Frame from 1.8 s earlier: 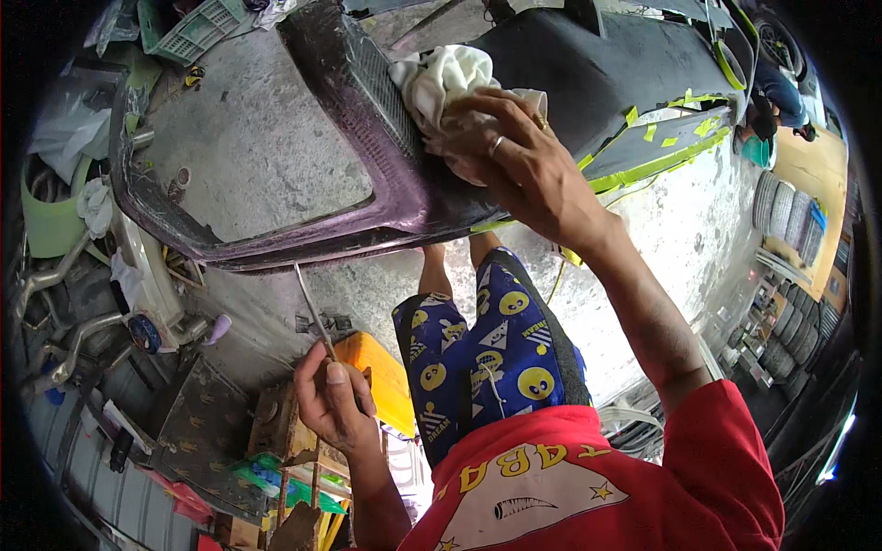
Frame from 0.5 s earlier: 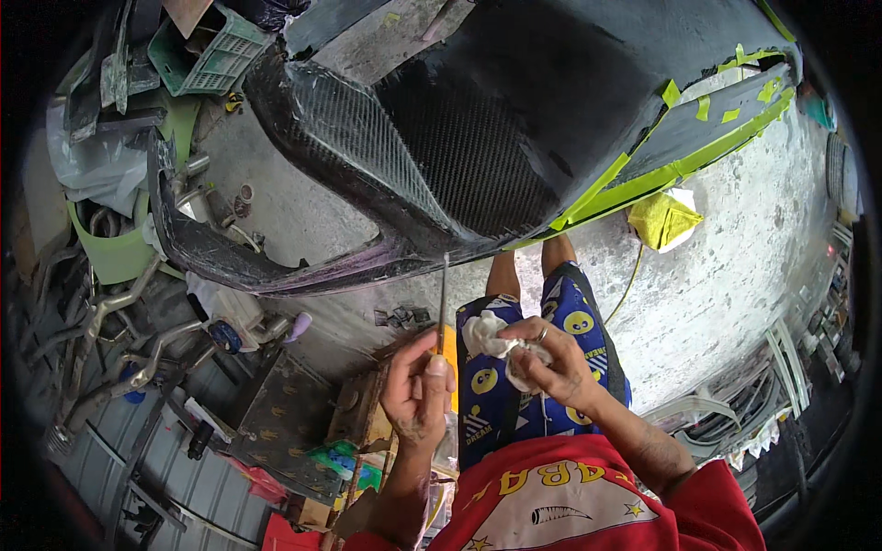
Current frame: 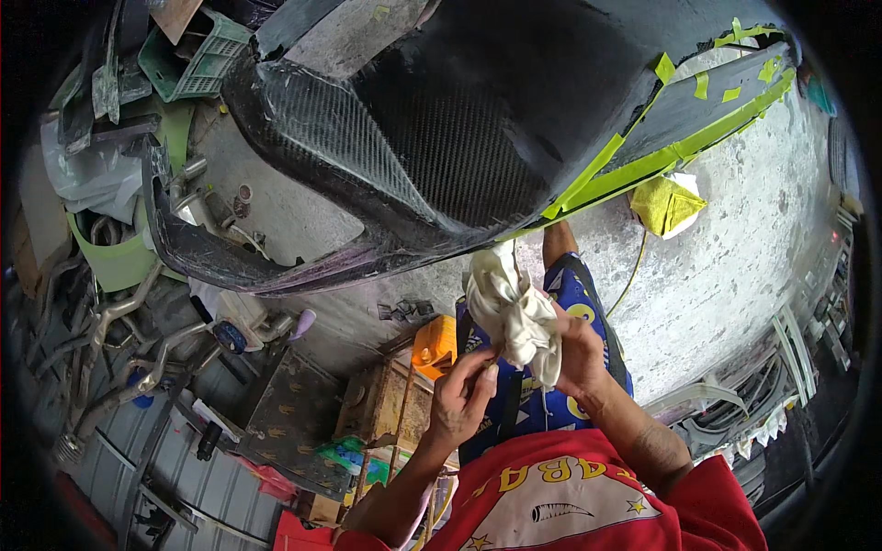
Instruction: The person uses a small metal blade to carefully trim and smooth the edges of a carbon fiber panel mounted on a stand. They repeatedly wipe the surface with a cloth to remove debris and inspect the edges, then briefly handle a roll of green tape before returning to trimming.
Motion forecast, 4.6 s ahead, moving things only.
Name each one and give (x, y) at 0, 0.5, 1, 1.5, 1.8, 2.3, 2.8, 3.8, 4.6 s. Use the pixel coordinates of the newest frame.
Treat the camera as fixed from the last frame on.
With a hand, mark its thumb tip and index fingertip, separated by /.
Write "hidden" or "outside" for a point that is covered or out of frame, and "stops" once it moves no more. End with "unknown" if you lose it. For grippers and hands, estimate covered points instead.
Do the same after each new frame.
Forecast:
white cloth rag: (513, 310) (587, 255) (422, 158) (438, 200) (495, 249) (551, 304) (522, 320) (548, 334) (531, 331)
thin metal file with yellow handle: (471, 337) (497, 359) (456, 338) (464, 336) (483, 344) (505, 340) (556, 344) (492, 347) (463, 349)
left hand: (492, 372)/(493, 351) (482, 382)/(487, 365) (446, 371)/(447, 354) (461, 370)/(459, 356) (484, 378)/(481, 363) (514, 377)/(503, 358) (549, 355)/(548, 340) (519, 368)/(510, 355) (506, 346)/(481, 334)
right hand: (552, 324)/(520, 288) (585, 284)/(585, 265) (450, 228)/(395, 174) (494, 255)/(420, 232) (550, 277)/(491, 278) (556, 318)/(545, 278) (527, 320)/(520, 304) (550, 318)/(536, 304) (530, 356)/(522, 329)

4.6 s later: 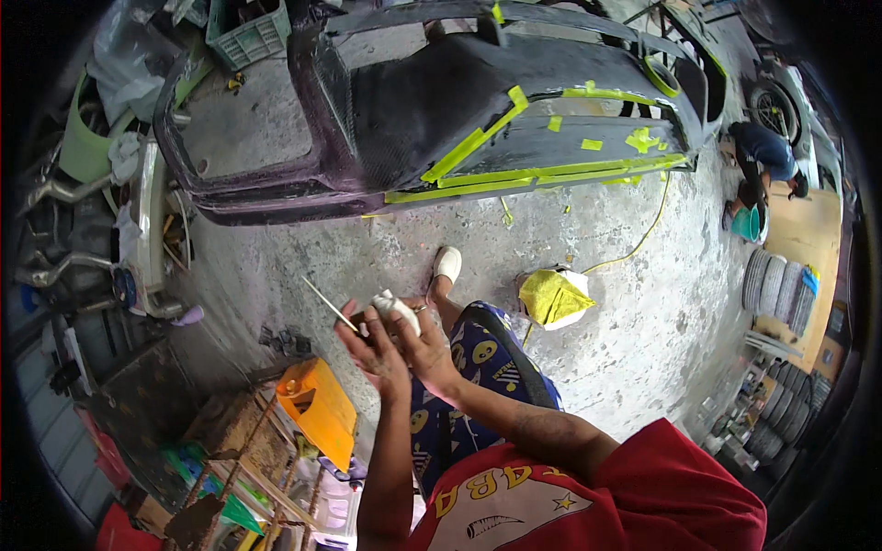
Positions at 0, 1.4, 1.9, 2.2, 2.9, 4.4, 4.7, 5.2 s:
white cloth rag: (395, 311) (444, 286) (399, 316) (410, 319) (598, 197) (542, 152) (549, 158) (556, 157)
thin metal file with yellow handle: (332, 306) (345, 363) (256, 299) (215, 262) hidden (302, 260) (322, 264) (356, 281)
left hand: (370, 309)/(351, 303) (360, 379)/(356, 378) (257, 359)/(256, 366) (221, 277)/(222, 284) (267, 330)/(262, 336) (308, 275)/(300, 293) (318, 285)/(303, 300) (366, 304)/(353, 318)
right hand: (390, 336)/(388, 308) (432, 252)/(425, 249) (392, 283)/(403, 271) (416, 282)/(416, 275) (582, 170)/(565, 174) (524, 177)/(517, 154) (520, 190)/(511, 166) (549, 194)/(542, 159)

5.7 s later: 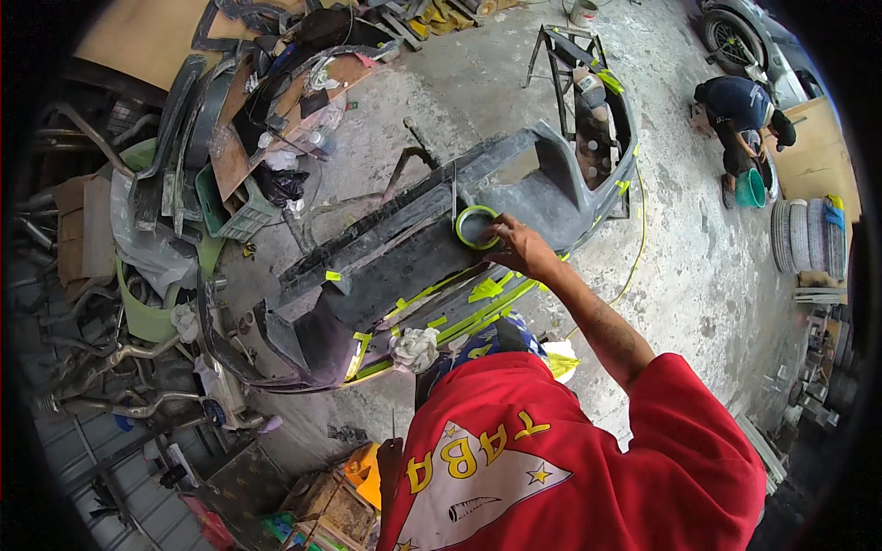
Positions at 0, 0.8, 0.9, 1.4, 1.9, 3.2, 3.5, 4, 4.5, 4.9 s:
thin metal file with yellow handle: (393, 424) (394, 421) (386, 426) (323, 383) (287, 382) (295, 397) (287, 416) (321, 386) (374, 340) (354, 344)
roll of green tape: (478, 227) (544, 199) (470, 234) (349, 388) (301, 385) (307, 392) (296, 409) (354, 378) (379, 356) (372, 359)
left hand: (399, 438)/(400, 445) (401, 432)/(400, 436) (397, 441)/(394, 440) (344, 390)/(350, 390) (303, 387)/(308, 394) (307, 394)/(317, 397) (295, 407)/(307, 411) (369, 379)/(360, 375) (379, 361)/(369, 344) (360, 368)/(354, 364)
right hand: (489, 256)/(486, 235) (542, 225)/(542, 215) (486, 257)/(481, 245) (381, 393)/(372, 390) (412, 364)/(404, 351) (546, 349)/(550, 342) (525, 350)/(529, 343) (535, 372)/(539, 367) (529, 377)/(532, 373) (515, 312)/(522, 309)

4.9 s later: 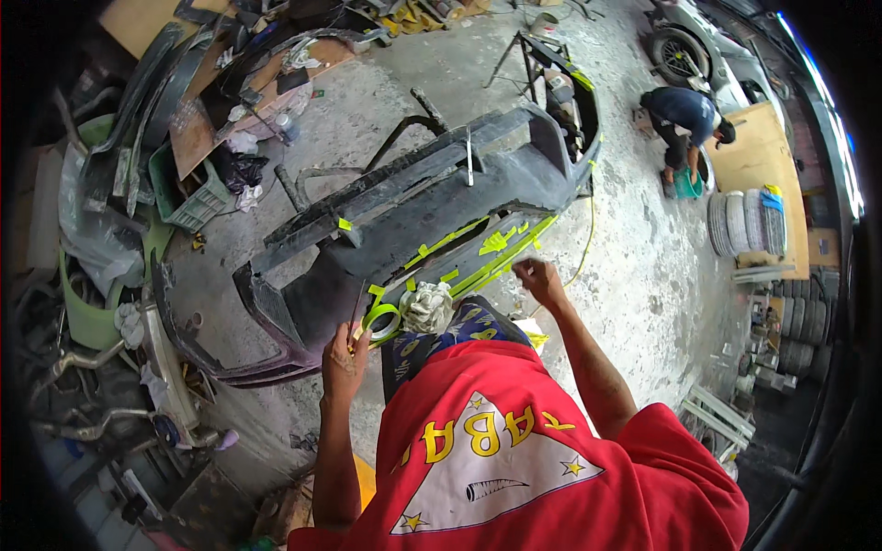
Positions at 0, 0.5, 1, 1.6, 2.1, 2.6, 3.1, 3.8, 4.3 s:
white cloth rag: (427, 306) (427, 306) (427, 306) (427, 306) (427, 306) (425, 307) (472, 289) (480, 193) (474, 193)
thin metal file with yellow handle: (357, 307) (386, 358) (409, 352) (399, 362) (392, 355) (422, 314) (452, 273) (391, 275) (411, 282)
flat metal blade: (469, 157) (461, 153) (398, 207) (391, 225) (400, 228) stops
left hand: (366, 334)/(355, 332) (404, 379)/(395, 377) (431, 374)/(419, 374) (421, 381)/(411, 382) (413, 370)/(404, 376) (426, 337)/(406, 327) (467, 300)/(462, 298) (413, 297)/(412, 294) (441, 298)/(436, 293)
right hand: (513, 269)/(516, 269) (449, 182)/(460, 192) (393, 235)/(401, 245) (381, 245)/(393, 251) (415, 232)/(420, 230) (451, 240)/(449, 237) (470, 314)/(456, 298) (438, 197)/(439, 188) (439, 206)/(439, 206)

